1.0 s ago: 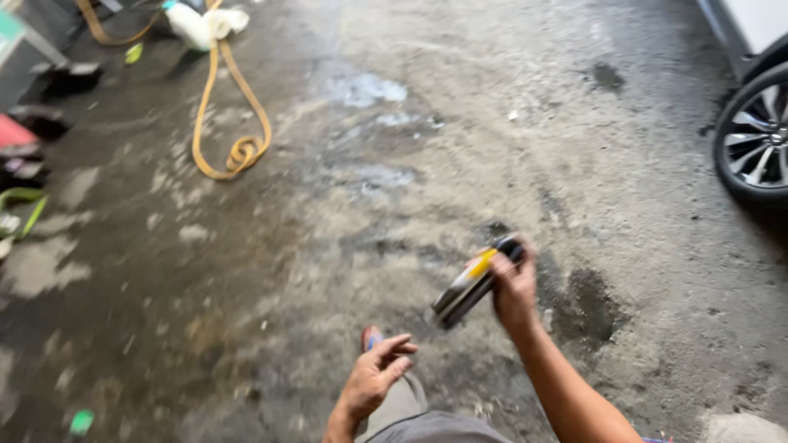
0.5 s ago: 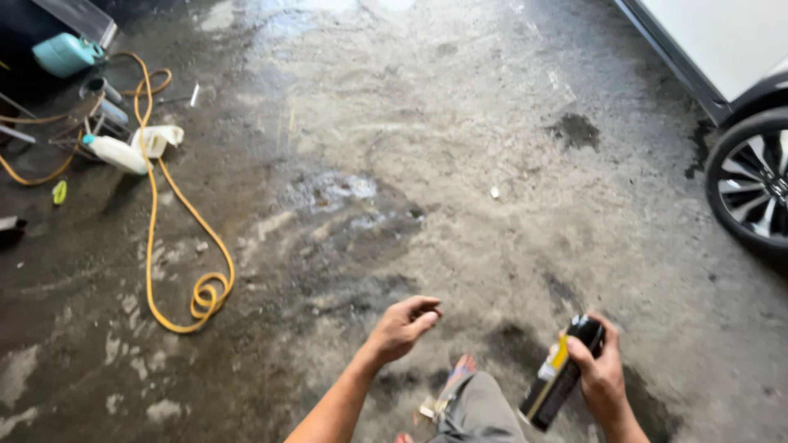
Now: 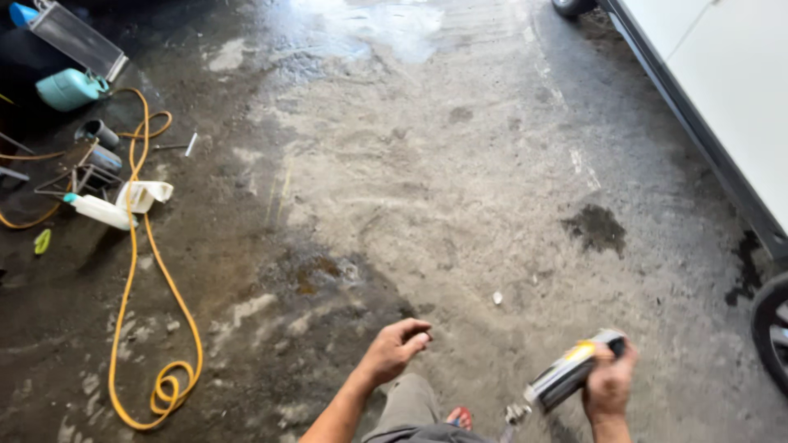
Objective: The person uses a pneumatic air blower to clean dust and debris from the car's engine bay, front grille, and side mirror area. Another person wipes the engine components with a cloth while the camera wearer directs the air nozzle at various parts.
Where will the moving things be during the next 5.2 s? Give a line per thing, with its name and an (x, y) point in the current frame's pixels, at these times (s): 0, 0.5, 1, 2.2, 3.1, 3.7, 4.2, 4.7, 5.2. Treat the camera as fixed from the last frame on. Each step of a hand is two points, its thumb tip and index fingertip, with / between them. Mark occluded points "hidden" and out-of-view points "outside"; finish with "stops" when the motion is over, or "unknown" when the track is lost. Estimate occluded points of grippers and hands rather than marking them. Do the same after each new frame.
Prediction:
black and yellow spray can: (574, 370) (572, 123) (570, 34) outside outside outside outside outside outside
left hand: (423, 340)/(428, 330) (458, 128)/(462, 127) (483, 15)/(486, 18) outside outside outside outside outside outside
right hand: (594, 350)/(602, 340) (582, 111)/(597, 97) (564, 17)/(574, 12) outside outside outside outside outside outside

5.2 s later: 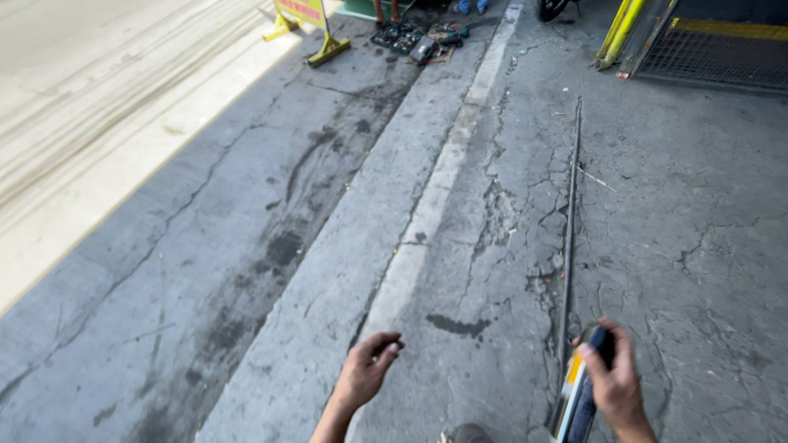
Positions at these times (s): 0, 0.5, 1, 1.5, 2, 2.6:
black and yellow spray can: (581, 388) (515, 192) (494, 87) (498, 49) outside outside
left hand: (393, 351)/(396, 341) (408, 187)/(410, 187) (428, 79)/(431, 80) (452, 31)/(454, 34) (458, 2)/(459, 6) outside
right hand: (586, 353)/(601, 328) (524, 169)/(536, 160) (504, 72)/(514, 68) (506, 36)/(514, 36) outside outside

